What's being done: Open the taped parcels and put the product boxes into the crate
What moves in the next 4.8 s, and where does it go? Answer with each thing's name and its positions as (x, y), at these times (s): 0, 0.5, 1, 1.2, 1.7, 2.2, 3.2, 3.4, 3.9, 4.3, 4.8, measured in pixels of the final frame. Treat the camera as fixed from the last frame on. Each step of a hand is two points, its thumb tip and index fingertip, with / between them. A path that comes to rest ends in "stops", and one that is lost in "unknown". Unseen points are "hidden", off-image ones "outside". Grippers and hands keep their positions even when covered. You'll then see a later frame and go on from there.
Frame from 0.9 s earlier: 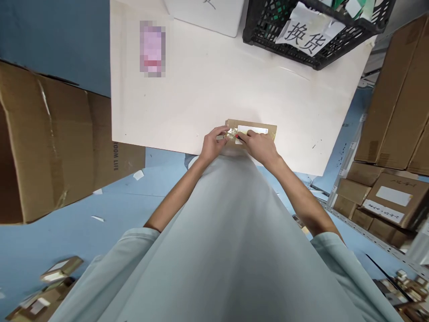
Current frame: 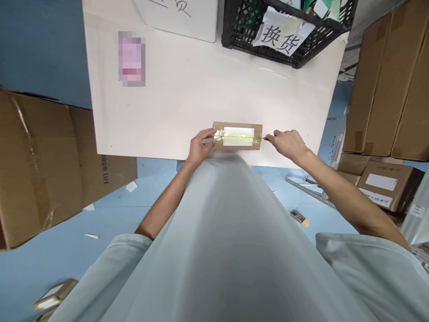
small taped cardboard parcel with white label: (237, 137) (236, 135) (216, 132) (215, 132) (233, 133) (234, 135) (233, 135) (234, 134) (234, 133) (233, 134) (235, 139)
red and black utility knife: (269, 139) (273, 138) (238, 139) (233, 142) (240, 143) (227, 147) (218, 164) (229, 160) (259, 142) (255, 135) (257, 150)
left hand: (217, 140)/(217, 131) (215, 140)/(214, 131) (190, 138)/(188, 132) (188, 137)/(188, 130) (212, 136)/(213, 132) (222, 126)/(217, 124) (219, 126)/(216, 123) (217, 126)/(216, 123) (246, 135)/(250, 134) (246, 136)/(250, 135) (245, 141)/(250, 140)
right hand: (268, 140)/(266, 141) (272, 139)/(270, 138) (238, 139)/(231, 136) (230, 142)/(222, 139) (239, 142)/(232, 138) (225, 149)/(223, 142) (223, 168)/(219, 169) (230, 161)/(229, 158) (259, 143)/(255, 141) (258, 139)/(255, 137) (259, 154)/(257, 153)

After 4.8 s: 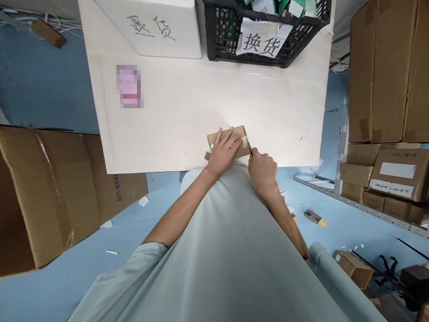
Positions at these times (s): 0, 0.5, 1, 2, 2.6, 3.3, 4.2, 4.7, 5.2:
small taped cardboard parcel with white label: (229, 144) (227, 146) (207, 150) (221, 135) (219, 141) (223, 143) (220, 143) (218, 138) (221, 139)
red and black utility knife: (252, 152) (267, 150) (257, 143) hidden hidden hidden hidden (259, 154) (259, 154)
left hand: (239, 145)/(245, 144) (234, 148)/(240, 143) (197, 159)/(202, 151) (197, 138)/(196, 134) (202, 157)/(195, 137) (202, 155)/(215, 151) (197, 157)/(194, 132) (198, 155)/(195, 131) (218, 147)/(214, 128)
right hand: (254, 156)/(253, 155) (265, 152)/(265, 148) (253, 148)/(256, 143) unknown

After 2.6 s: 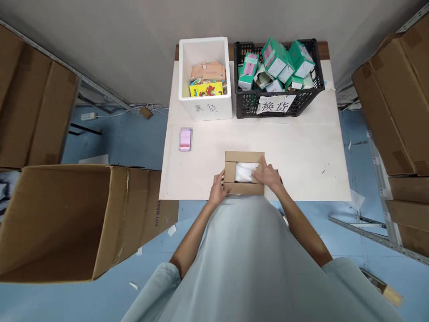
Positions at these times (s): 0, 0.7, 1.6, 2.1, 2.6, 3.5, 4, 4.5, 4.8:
white foam wrapping sheet: (246, 173) (246, 173) (246, 173) (246, 173) (247, 172) (246, 174) (248, 138) (244, 145) (245, 144)
left hand: (229, 187)/(225, 171) (230, 185)/(240, 182) (225, 187)/(225, 167) (227, 185)/(225, 166) (243, 179)/(240, 163) (243, 177)/(245, 176) (241, 136)/(245, 136) (238, 146)/(243, 143) (239, 143)/(241, 137)
right hand: (253, 173)/(263, 156) (271, 177)/(272, 166) (259, 179)/(258, 165) (257, 185)/(256, 157) (254, 180)/(252, 164) (251, 179)/(246, 176) (253, 139)/(247, 137) (250, 146)/(247, 143) (252, 148)/(250, 141)

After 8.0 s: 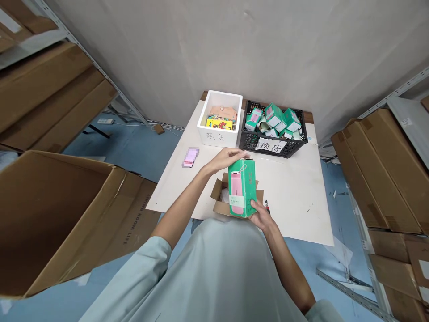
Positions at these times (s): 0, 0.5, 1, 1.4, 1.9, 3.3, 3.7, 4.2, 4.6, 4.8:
green product box with pink bottle picture: (242, 188) (248, 180) (247, 172) (249, 169) (250, 173) (256, 171) (271, 152) (285, 121) (290, 117) (290, 117)
left hand: (248, 152)/(248, 159) (247, 159)/(249, 152) (248, 152)/(240, 148) (238, 134)/(243, 143) (247, 141)/(247, 143) (259, 147)/(257, 140) (275, 148)/(275, 136) (289, 142)/(293, 134) (231, 170)/(228, 163) (228, 181)/(229, 165)
right hand: (249, 201)/(244, 198) (258, 187)/(245, 187) (242, 194)/(256, 177) (247, 191)/(255, 176) (262, 186)/(245, 188) (266, 174)/(260, 175) (281, 151)/(275, 153) (297, 118)/(294, 121) (257, 168)/(259, 166) (247, 184)/(251, 169)

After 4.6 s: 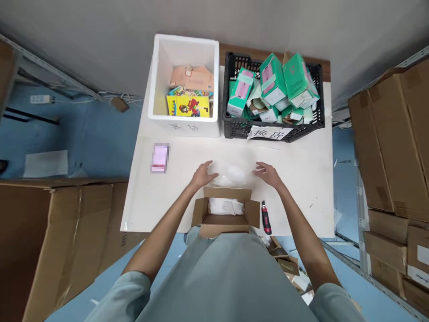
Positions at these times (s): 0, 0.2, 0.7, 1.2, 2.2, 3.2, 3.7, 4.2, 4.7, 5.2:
small taped cardboard parcel with white label: (226, 211) (226, 211) (226, 211) (226, 211) (228, 217) (243, 265) outside hidden hidden hidden
white foam wrapping sheet: (232, 174) (229, 171) (226, 173) (212, 195) (227, 255) outside outside hidden hidden hidden
left hand: (218, 174)/(214, 161) (216, 186)/(215, 162) (222, 176)/(228, 172) (216, 186)/(221, 183) (214, 217)/(217, 206) (218, 256)/(224, 241) outside outside outside/(203, 307) outside/(85, 318)
right hand: (252, 170)/(255, 162) (240, 186)/(245, 163) (237, 176)/(233, 174) (237, 187)/(231, 182) (245, 220)/(244, 202) outside/(254, 283) outside outside outside/(241, 313) outside/(145, 296)

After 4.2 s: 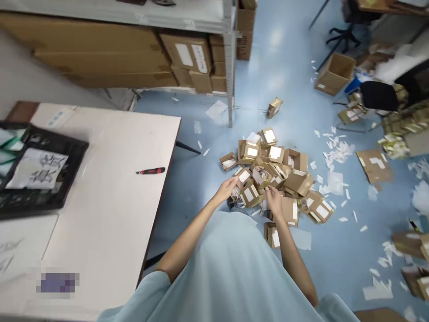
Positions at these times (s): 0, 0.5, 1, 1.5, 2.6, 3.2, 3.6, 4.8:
small cardboard parcel with shiny tape: hidden hidden hidden outside outside outside outside (54, 289)
left hand: (239, 177)/(241, 180) (157, 248)/(167, 241) outside outside outside outside outside (86, 291)/(94, 275)
right hand: (266, 186)/(264, 186) (194, 204)/(198, 202) (133, 321)/(147, 300) outside (191, 319)/(194, 319) unknown

